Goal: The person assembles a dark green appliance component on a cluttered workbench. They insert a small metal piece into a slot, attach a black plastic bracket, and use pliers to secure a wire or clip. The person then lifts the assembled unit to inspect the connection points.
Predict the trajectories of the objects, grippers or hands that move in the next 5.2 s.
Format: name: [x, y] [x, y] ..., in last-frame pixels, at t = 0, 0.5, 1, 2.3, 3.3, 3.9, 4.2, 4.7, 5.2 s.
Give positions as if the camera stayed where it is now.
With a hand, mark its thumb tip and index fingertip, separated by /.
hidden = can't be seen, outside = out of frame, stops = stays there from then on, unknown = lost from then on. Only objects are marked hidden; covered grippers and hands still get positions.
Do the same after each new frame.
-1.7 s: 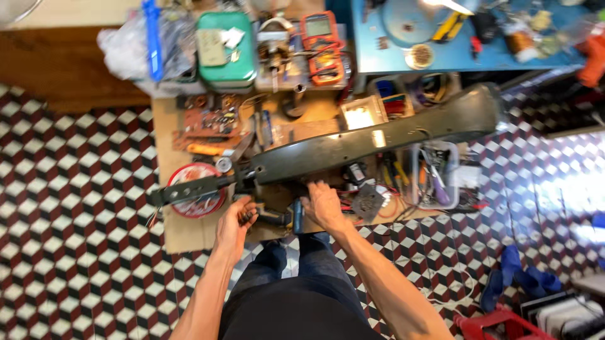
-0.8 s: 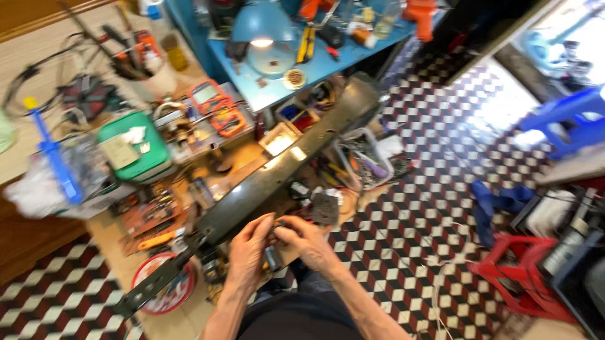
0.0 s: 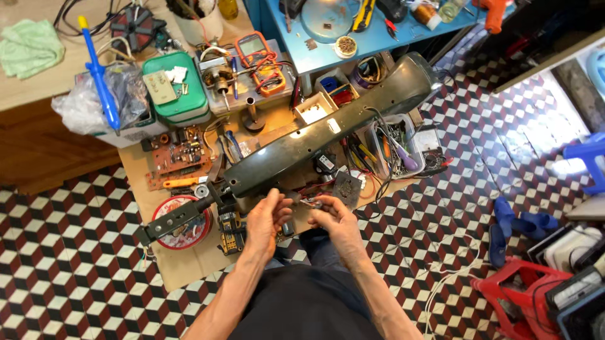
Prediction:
small black plastic knob: [320, 204] [300, 199] [272, 199] [199, 202] hidden [198, 203] [199, 201] [196, 208] hidden
small metal pin: [306, 201] [290, 198] [262, 205] hidden hidden hidden hidden hidden hidden
left hand: [272, 195]/[283, 198] [204, 238]/[207, 235] [204, 223]/[194, 225] [209, 216]/[196, 213] stops
right hand: [315, 214]/[314, 200] [308, 193]/[291, 193] [274, 204]/[264, 193] [208, 207]/[193, 197] [209, 207]/[192, 203] [210, 209]/[183, 200] [207, 207]/[185, 196] [210, 208]/[181, 208] [211, 203]/[195, 195]

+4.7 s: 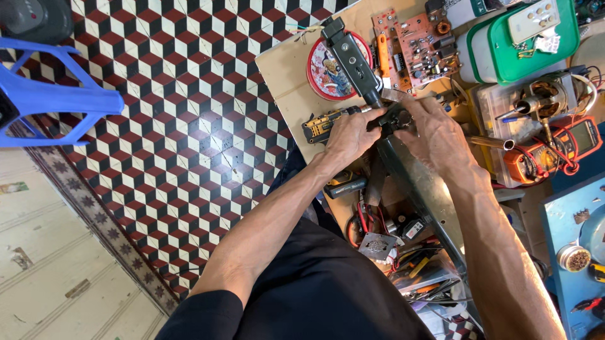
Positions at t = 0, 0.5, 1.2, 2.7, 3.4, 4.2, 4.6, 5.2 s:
right hand: [400, 136]/[402, 98] [401, 130]/[409, 105] [400, 129]/[422, 120] [398, 122]/[419, 120] [396, 122]/[418, 120] [394, 133]/[405, 100] [392, 127]/[415, 116] [389, 120]/[415, 120]

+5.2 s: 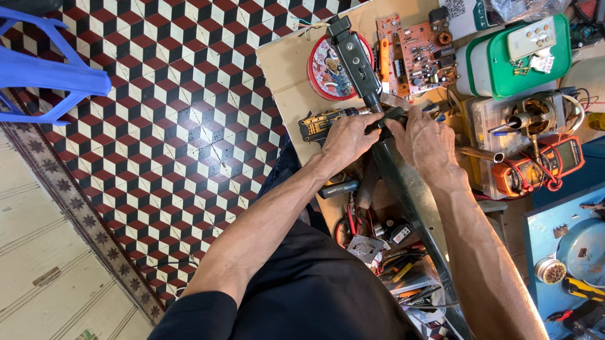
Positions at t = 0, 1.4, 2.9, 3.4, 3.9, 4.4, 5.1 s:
small black plastic knob: hidden hidden hidden [403, 117] [420, 132] [429, 150] [426, 154]
left hand: [380, 133]/[381, 113] [378, 138]/[380, 121] [378, 139]/[379, 120] [372, 144]/[375, 125] [408, 143]/[445, 116] [422, 157]/[452, 145] [424, 160]/[433, 152]
right hand: [390, 124]/[415, 126] [394, 138]/[401, 118] [403, 143]/[397, 117] [395, 133]/[415, 122] [438, 192]/[470, 177] [391, 223]/[416, 221] [377, 222]/[393, 216]

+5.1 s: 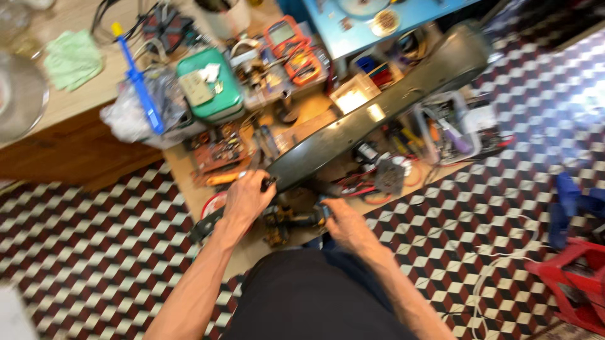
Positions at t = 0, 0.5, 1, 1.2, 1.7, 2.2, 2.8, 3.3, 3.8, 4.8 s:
small black plastic knob: [268, 183] [260, 184] [263, 184] [258, 181] [305, 180] [315, 179] [318, 189] [331, 187] stops
small metal pin: hidden hidden hidden hidden [320, 182] [332, 176] [329, 182] [339, 176] [337, 173] [342, 174]
left hand: [272, 185]/[266, 177] [267, 188]/[256, 175] [268, 191]/[257, 180] [270, 179]/[250, 181] [303, 186]/[308, 178] [318, 191]/[314, 172] [323, 197]/[316, 179] [331, 199]/[329, 182] [333, 196]/[325, 176] [313, 177]/[329, 182]
right hand: [329, 215]/[324, 199] [330, 225]/[325, 208] [329, 227]/[324, 212] [328, 225]/[323, 210] [336, 187]/[330, 173] [341, 183]/[336, 173] [341, 181]/[335, 175] [347, 178]/[343, 179] [360, 174]/[354, 173] [349, 181]/[344, 177]

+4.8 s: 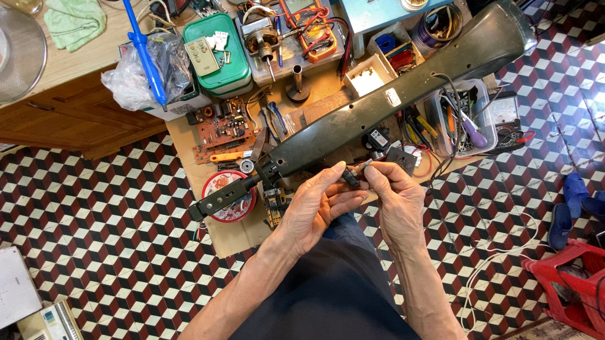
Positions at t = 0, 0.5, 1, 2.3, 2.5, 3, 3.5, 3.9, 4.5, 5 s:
small black plastic knob: [350, 177] [351, 184] [267, 174] [279, 165] [276, 164] [276, 161] [277, 159] [271, 159] [277, 148] [289, 145]
left hand: [335, 167]/[351, 172] [336, 175]/[347, 174] [272, 187]/[259, 174] [288, 173]/[281, 153] [282, 176]/[262, 150] [280, 189]/[265, 180] [274, 177]/[283, 173] [264, 172]/[276, 160] [273, 164]/[291, 160] [278, 161]/[285, 154]
right hand: [372, 172]/[366, 168] [369, 174]/[361, 173] [347, 193]/[338, 199] [358, 198]/[350, 201] [355, 195]/[347, 199] [286, 171]/[275, 150] [286, 165]/[277, 151] [283, 164]/[271, 151] [289, 154]/[280, 138] [301, 154]/[294, 138]

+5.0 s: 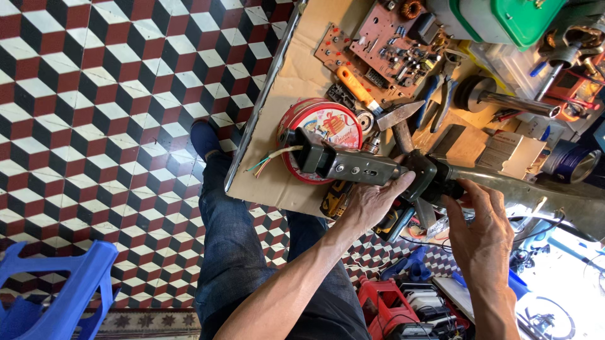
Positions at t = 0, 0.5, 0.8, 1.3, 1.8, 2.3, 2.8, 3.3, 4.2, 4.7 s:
dark green fan stand column: [515, 194] [515, 194] [515, 194] [489, 224] [505, 234] outside outside outside outside outside
small black plastic knob: [454, 188] [446, 210] [446, 210] [446, 210] [433, 221] outside outside outside [453, 305] [463, 324]
left hand: [412, 178]/[402, 157] [402, 176]/[398, 172] [387, 183]/[380, 167] [413, 210]/[401, 187] [425, 219]/[415, 199] outside/[559, 328] outside outside outside outside
right hand: [445, 203]/[461, 182] [452, 224]/[495, 196] [495, 285]/[513, 271] [514, 229]/[488, 217] [528, 230]/[510, 214] outside outside outside/[466, 321] outside/[446, 322] [454, 333]/[451, 312]

